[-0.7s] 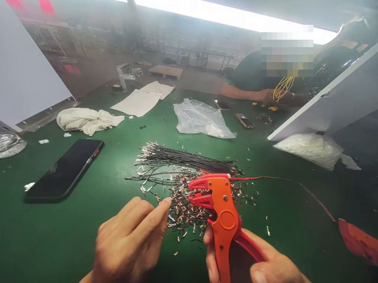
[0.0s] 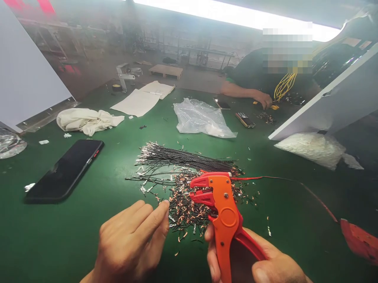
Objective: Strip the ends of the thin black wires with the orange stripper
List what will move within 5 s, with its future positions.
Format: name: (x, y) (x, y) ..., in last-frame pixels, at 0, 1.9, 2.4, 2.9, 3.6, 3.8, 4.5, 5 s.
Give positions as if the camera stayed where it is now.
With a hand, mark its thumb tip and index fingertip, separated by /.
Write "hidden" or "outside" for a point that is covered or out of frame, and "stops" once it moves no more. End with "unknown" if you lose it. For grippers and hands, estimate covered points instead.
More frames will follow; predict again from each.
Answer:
orange and red wire stripper: (227, 217) hidden hidden (225, 215) (222, 218) (218, 221) (215, 233) (215, 233)
thin black wire with metal terminal: (170, 204) (183, 226) (185, 225) (189, 225) (172, 208) stops
left hand: (161, 212)/(168, 207) (172, 228)/(183, 226) (172, 231)/(186, 232) (173, 232)/(186, 224) (165, 214)/(171, 216) (164, 214)/(171, 214) (165, 214)/(172, 216) (161, 213)/(169, 215)

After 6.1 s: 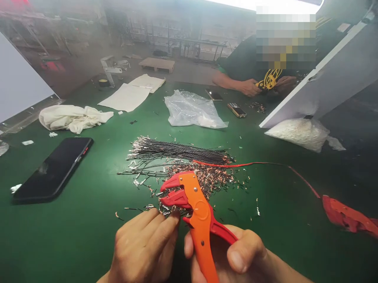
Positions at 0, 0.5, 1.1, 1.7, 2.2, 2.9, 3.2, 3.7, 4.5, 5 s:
orange and red wire stripper: (201, 211) (205, 213) (206, 215) (206, 216) (208, 211) (205, 208) (205, 207) (201, 208) (201, 204) (213, 191)
left hand: (171, 221)/(178, 227) (172, 225)/(181, 226) (177, 228)/(183, 226) (175, 227)/(184, 227) (175, 225)/(181, 221) (176, 220)/(184, 219) (176, 220)/(185, 216) (172, 222)/(176, 233) (172, 230)/(182, 241) (166, 220)/(177, 222)
right hand: (234, 266)/(187, 253) (228, 264)/(196, 256) (223, 235)/(205, 274) (223, 243)/(208, 281) (219, 226)/(210, 253) (218, 219)/(209, 254) (215, 216)/(210, 250) (224, 231)/(194, 255) (208, 221)/(202, 249) (221, 212)/(205, 228)

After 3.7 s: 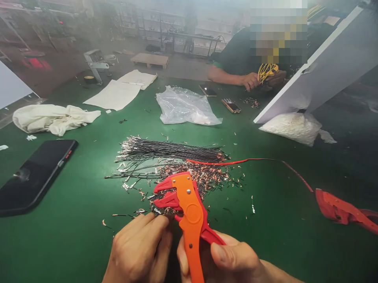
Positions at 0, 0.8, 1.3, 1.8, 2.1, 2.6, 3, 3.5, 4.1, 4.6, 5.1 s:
orange and red wire stripper: (193, 214) (193, 208) (205, 194) (202, 205) (196, 214) (197, 214) (193, 219) (188, 225) (204, 209) (203, 215) (199, 221)
thin black wire with metal terminal: hidden hidden hidden (159, 211) (178, 230) (160, 212) (165, 246) (161, 239) (144, 200) (152, 199) (157, 198)
left hand: (163, 229)/(168, 241) (162, 239)/(172, 250) (154, 229)/(166, 230) (149, 221)/(154, 218) (161, 237)/(173, 228) (154, 224)/(157, 220) (167, 235)/(175, 223) (164, 234)/(172, 230) (139, 210)/(147, 206) (141, 212)/(151, 202) (140, 212)/(153, 196)
right hand: (216, 240)/(185, 266) (200, 227)/(194, 257) (214, 217)/(196, 236) (222, 282)/(183, 246) outside/(184, 261) outside/(181, 258) outside/(185, 267) outside outside/(191, 257) outside/(190, 263) outside/(182, 272)

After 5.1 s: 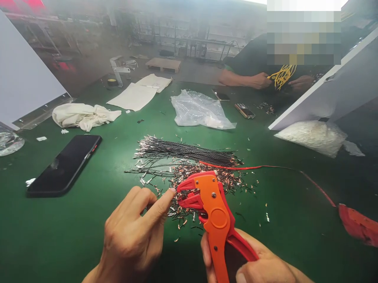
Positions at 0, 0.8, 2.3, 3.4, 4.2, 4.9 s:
orange and red wire stripper: (217, 219) (221, 223) (224, 220) (220, 211) (218, 214) (216, 215)
thin black wire with metal terminal: (176, 193) (175, 196) (175, 202) (172, 197) (172, 192) (168, 196)
left hand: (160, 204)/(174, 190) (158, 204)/(174, 191) (164, 205)/(171, 203) (164, 203)/(168, 197) (162, 204)/(170, 198) (161, 203)/(169, 201)
right hand: outside/(201, 263) (240, 281)/(215, 272) (238, 260)/(226, 272) (247, 263)/(213, 261) (241, 272)/(210, 262) (237, 277)/(207, 262)

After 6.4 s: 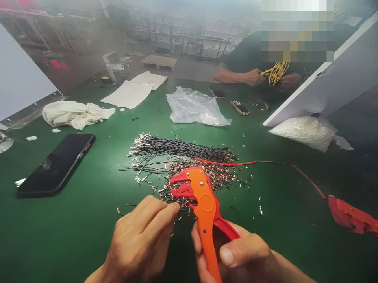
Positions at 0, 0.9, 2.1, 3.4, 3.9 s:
orange and red wire stripper: (206, 205) (208, 193) (209, 197) (204, 226) (205, 225)
thin black wire with metal terminal: (178, 208) (168, 251) (174, 218) (134, 203) (134, 203)
left hand: (166, 213)/(179, 208) (199, 252)/(203, 261) (163, 224)/(174, 217) (140, 203)/(158, 201) (142, 200)/(158, 202)
right hand: (227, 258)/(198, 250) (222, 261)/(192, 207) (230, 278)/(195, 219) outside/(191, 264) (215, 275)/(199, 264)

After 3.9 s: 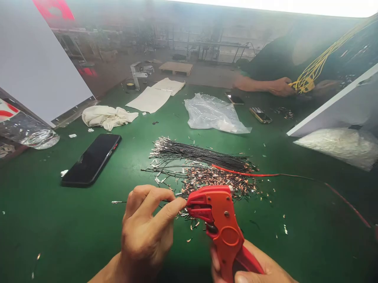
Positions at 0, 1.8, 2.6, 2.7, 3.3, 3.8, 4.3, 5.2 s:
orange and red wire stripper: (228, 234) (281, 223) (236, 238) (232, 240) (225, 247) (220, 239) (230, 222) (221, 220)
thin black wire with metal terminal: (162, 202) (140, 215) (160, 232) (161, 232) (162, 237) (165, 242) (166, 232) (165, 230)
left hand: (168, 201)/(184, 205) (187, 209)/(195, 209) (208, 239)/(213, 256) (212, 242)/(214, 256) (213, 249)/(203, 265) (217, 252)/(208, 269) (213, 243)/(213, 259) (209, 240)/(214, 252)
right hand: outside/(221, 272) (241, 252)/(236, 216) (236, 252)/(227, 224) (235, 259)/(225, 229) (233, 261)/(226, 235) (233, 243)/(225, 225) (240, 227)/(231, 209) (235, 232)/(228, 209)

